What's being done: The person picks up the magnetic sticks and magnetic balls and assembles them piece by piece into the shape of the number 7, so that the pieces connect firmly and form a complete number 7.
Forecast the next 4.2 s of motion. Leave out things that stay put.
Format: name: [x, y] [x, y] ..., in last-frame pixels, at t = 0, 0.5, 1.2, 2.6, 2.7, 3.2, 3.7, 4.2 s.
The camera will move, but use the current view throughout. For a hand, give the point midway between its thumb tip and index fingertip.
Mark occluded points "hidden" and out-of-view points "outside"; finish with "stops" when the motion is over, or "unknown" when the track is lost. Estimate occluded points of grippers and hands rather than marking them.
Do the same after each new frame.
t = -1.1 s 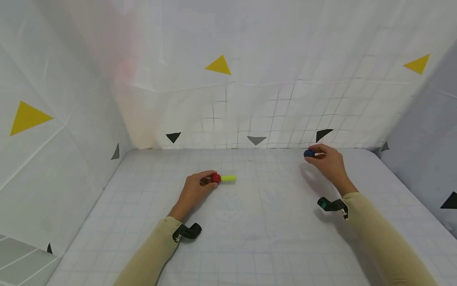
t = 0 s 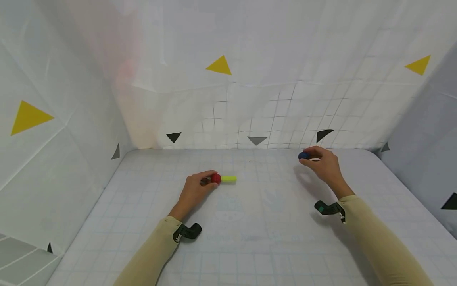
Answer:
blue magnetic ball: [303, 156] [300, 158] [297, 160] [285, 162] [284, 163] [277, 165] [271, 166] [266, 168]
right hand: [307, 156] [304, 157] [301, 160] [289, 162] [288, 162] [281, 164] [274, 166] [270, 168]

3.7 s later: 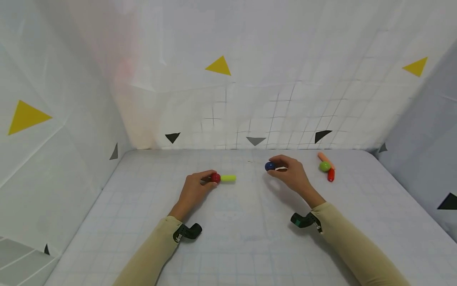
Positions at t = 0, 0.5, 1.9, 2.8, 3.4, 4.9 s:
blue magnetic ball: [270, 167] [265, 169] [254, 174] [248, 177] [245, 177] [244, 177]
right hand: [273, 166] [269, 169] [257, 174] [252, 177] [250, 178] [249, 176]

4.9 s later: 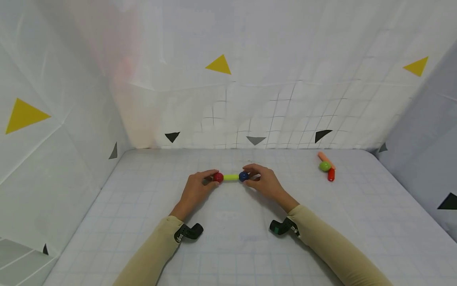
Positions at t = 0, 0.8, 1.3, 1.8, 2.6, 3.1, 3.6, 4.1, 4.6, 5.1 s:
right hand: [249, 176] [248, 177] [248, 177] [248, 177] [248, 177] [255, 174] [268, 172] [282, 169] [293, 166] [299, 164]

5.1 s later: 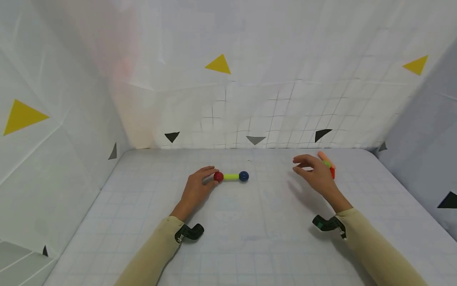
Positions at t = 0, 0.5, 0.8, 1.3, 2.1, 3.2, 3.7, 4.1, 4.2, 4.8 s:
long peach magnetic stick: [326, 160] [326, 160] [326, 160] [326, 160] [326, 160] [324, 159] [321, 161] stops
short red magnetic stick: [333, 173] [333, 173] [333, 173] [333, 173] [333, 173] [327, 174] [322, 173] [316, 172] [313, 172] [312, 172]
green magnetic ball: [327, 164] [327, 164] [327, 164] [327, 164] [327, 164] [315, 161] [305, 158] stops
right hand: [299, 164] [305, 163] [309, 161] [318, 156] [337, 156] [331, 160] [324, 162] stops

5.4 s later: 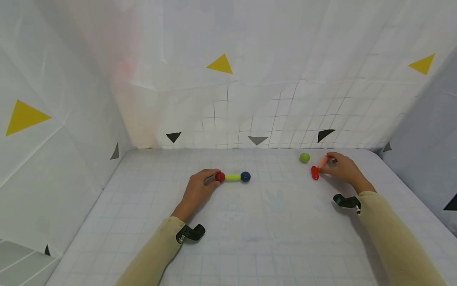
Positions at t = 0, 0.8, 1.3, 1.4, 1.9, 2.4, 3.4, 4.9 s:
long peach magnetic stick: [323, 163] [324, 164] [324, 164] [324, 164] [326, 162] [323, 162] [310, 162] [290, 170]
right hand: [328, 163] [330, 165] [329, 164] [329, 164] [331, 163] [327, 161] [314, 161] [294, 169]

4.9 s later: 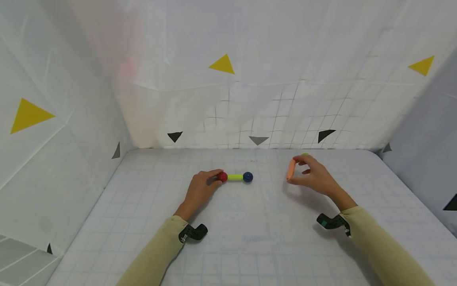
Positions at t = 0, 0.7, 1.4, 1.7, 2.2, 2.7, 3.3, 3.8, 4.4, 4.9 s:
long peach magnetic stick: [291, 170] [281, 175] [274, 179] [270, 181] [265, 183] [259, 185] [257, 187] [254, 190] [249, 193] [246, 193]
right hand: [295, 169] [285, 175] [278, 179] [275, 180] [268, 183] [263, 184] [261, 186] [257, 189] [253, 192] [250, 194]

